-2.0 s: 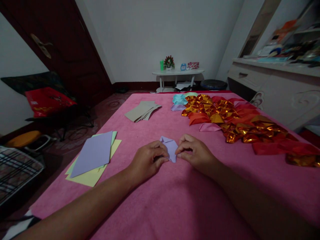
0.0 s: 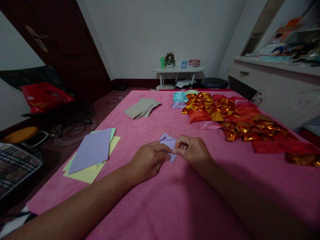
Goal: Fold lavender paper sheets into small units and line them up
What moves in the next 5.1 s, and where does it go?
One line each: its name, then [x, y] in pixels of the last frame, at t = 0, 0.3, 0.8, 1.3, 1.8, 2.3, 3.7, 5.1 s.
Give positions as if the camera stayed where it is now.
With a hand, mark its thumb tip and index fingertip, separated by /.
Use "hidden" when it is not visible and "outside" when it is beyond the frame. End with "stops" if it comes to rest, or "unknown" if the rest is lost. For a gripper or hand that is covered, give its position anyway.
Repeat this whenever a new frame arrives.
small folded lavender paper unit: [169, 145] [169, 145] [169, 145] [170, 147] [170, 146] [170, 147] [169, 145] [174, 151]
left hand: [166, 158]/[173, 160] [168, 158]/[174, 160] [168, 158]/[174, 160] [169, 152]/[170, 156] [169, 152]/[169, 154] [169, 151]/[169, 154] [167, 145]/[169, 137] [164, 150]/[169, 146]
right hand: [174, 150]/[177, 151] [176, 149]/[175, 152] [175, 157]/[173, 152] [176, 157]/[176, 155] [176, 157]/[175, 155] [177, 156]/[174, 156] [177, 158]/[173, 161] [192, 154]/[187, 159]

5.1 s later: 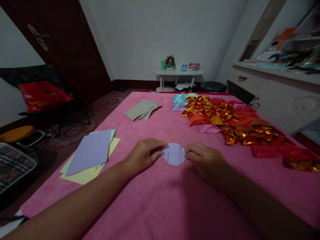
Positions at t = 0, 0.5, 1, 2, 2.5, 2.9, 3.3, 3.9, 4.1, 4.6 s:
small folded lavender paper unit: [174, 154] [175, 154] [175, 149] [175, 140] [174, 141] [174, 142] [178, 137] [178, 137] [177, 137] [175, 137]
left hand: [164, 153]/[169, 149] [164, 158]/[173, 156] [167, 151]/[169, 152] [175, 143]/[169, 145] [171, 135]/[166, 147] [172, 136]/[169, 141] [164, 128]/[163, 129] [176, 140]/[175, 134] [175, 139]/[174, 132] [168, 139]/[173, 133]
right hand: [192, 158]/[187, 162] [192, 159]/[187, 162] [186, 153]/[185, 157] [177, 142]/[180, 145] [180, 137]/[179, 146] [179, 137]/[180, 138] [187, 133]/[189, 132] [187, 133]/[189, 131] [185, 134]/[187, 131] [181, 135]/[181, 134]

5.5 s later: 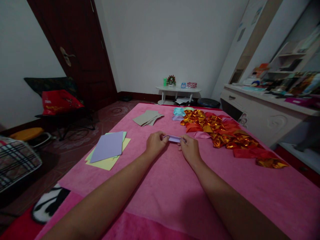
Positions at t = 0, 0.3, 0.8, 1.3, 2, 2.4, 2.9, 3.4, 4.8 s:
small folded lavender paper unit: [174, 139] [173, 140] [175, 140] [176, 140] [176, 140] [174, 139] [176, 122] [173, 119] [178, 120]
left hand: [168, 137]/[167, 138] [168, 138]/[166, 143] [171, 136]/[167, 143] [172, 137]/[168, 143] [172, 136]/[170, 146] [169, 133]/[166, 144] [165, 130]/[168, 140] [166, 131]/[169, 141] [150, 153]/[152, 148]
right hand: [182, 140]/[177, 140] [180, 138]/[181, 140] [180, 138]/[182, 141] [183, 136]/[181, 142] [183, 136]/[181, 142] [182, 137]/[180, 144] [184, 125]/[184, 125] [178, 118]/[179, 119] [168, 148]/[166, 145]

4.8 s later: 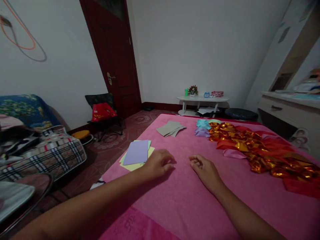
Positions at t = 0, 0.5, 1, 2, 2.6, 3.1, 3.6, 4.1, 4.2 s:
lavender paper sheet: [137, 152] [137, 152] [137, 152] [142, 148] [189, 163] [200, 144] [194, 167] [198, 163] [198, 163]
right hand: [192, 163]/[190, 160] [192, 164]/[189, 164] [192, 165]/[188, 165] [192, 165]/[188, 165] [207, 154]/[202, 145] [220, 145]/[219, 144] [209, 182]/[202, 181] [207, 163]/[207, 165] [206, 161]/[206, 163]

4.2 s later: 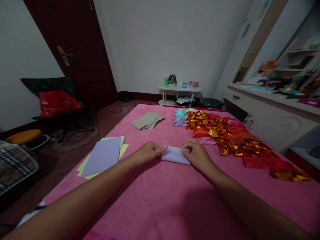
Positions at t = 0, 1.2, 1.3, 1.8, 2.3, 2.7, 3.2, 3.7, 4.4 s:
lavender paper sheet: [175, 155] [173, 148] [174, 148] [175, 147] [174, 148] [175, 148] stops
left hand: [168, 149]/[156, 159] [166, 145]/[166, 146] [166, 144]/[166, 149] [165, 144]/[165, 146] [165, 144]/[162, 148] [164, 143]/[164, 147] [165, 145]/[163, 147] stops
right hand: [183, 151]/[184, 153] [182, 144]/[183, 145] [183, 144]/[185, 145] [184, 143]/[186, 146] [184, 143]/[184, 144] [185, 143]/[186, 144] [186, 142]/[188, 143] stops

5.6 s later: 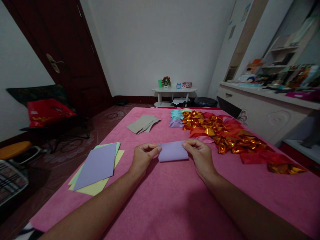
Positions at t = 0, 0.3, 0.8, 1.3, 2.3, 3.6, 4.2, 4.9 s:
lavender paper sheet: [173, 151] [173, 151] [173, 155] [173, 153] [173, 157] [176, 157] [171, 158] [171, 147]
left hand: [162, 148]/[160, 149] [163, 148]/[160, 150] [162, 150]/[157, 143] [162, 149]/[161, 142] [162, 154]/[166, 152] unknown
right hand: [184, 144]/[185, 144] [184, 144]/[185, 144] [183, 146]/[187, 149] [181, 144]/[186, 146] [182, 150]/[184, 151] [146, 157]/[155, 137] [175, 153]/[180, 139] [181, 139]/[182, 136]

